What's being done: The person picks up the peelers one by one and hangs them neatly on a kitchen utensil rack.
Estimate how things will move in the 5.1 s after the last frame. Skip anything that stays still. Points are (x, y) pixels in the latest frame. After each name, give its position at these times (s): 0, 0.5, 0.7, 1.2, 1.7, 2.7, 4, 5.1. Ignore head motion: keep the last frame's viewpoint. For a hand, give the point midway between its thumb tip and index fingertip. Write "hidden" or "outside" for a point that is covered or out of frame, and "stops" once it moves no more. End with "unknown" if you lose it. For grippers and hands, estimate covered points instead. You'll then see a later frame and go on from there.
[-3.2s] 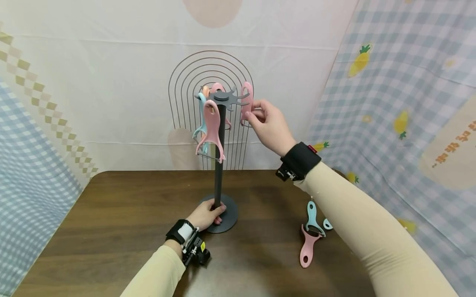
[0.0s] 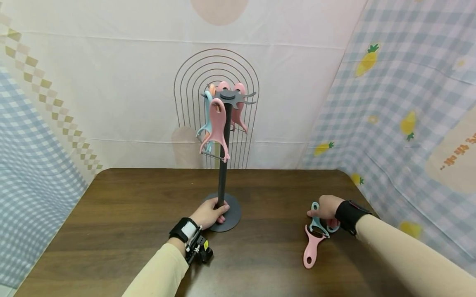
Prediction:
light blue peeler: (316, 220) (317, 220) (314, 217) (309, 214) (308, 211) (280, 142) (260, 116) (254, 119)
right hand: (317, 217) (317, 218) (316, 218) (312, 214) (309, 209) (283, 137) (264, 111) (252, 114)

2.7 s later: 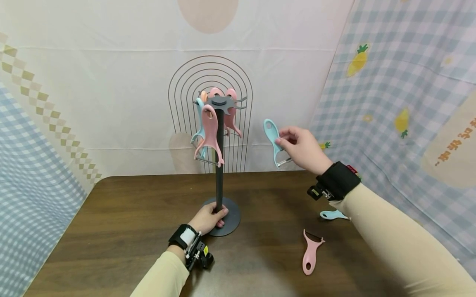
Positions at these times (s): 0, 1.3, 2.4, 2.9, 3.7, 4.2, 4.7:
light blue peeler: (275, 144) (254, 119) (248, 122) (238, 122) stops
right hand: (278, 139) (256, 114) (245, 117) (258, 126) (286, 216) (312, 247) (309, 244)

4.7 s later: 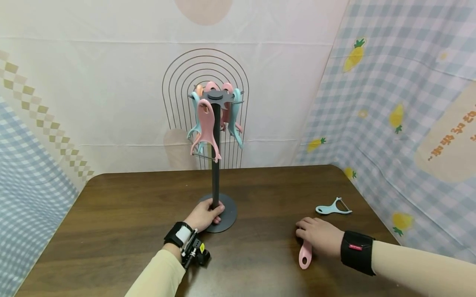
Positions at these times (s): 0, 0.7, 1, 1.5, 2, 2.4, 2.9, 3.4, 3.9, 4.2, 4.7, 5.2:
pink peeler: (306, 250) (288, 239) (285, 234) (284, 217) (280, 171) (272, 139) (255, 122) (245, 125) (243, 128) (241, 128) (234, 127) (234, 127)
right hand: (305, 239) (295, 239) (293, 235) (293, 219) (285, 175) (278, 142) (260, 124) (249, 125) (249, 129) (261, 134) (300, 179) (325, 204)

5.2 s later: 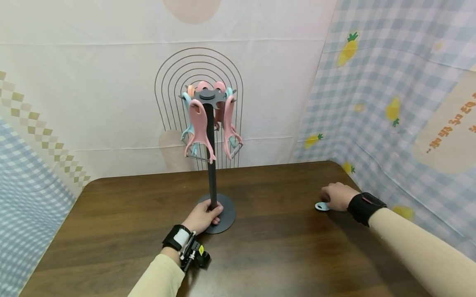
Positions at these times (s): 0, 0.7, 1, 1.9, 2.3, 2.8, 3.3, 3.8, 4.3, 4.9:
light blue peeler: (325, 206) (326, 205) (326, 204) (323, 203) (324, 201) (308, 184) (286, 159) (264, 143) (235, 137) (211, 138)
right hand: (325, 201) (330, 205) (331, 206) (329, 204) (328, 202) (314, 185) (291, 161) (268, 142) (243, 136) (232, 136)

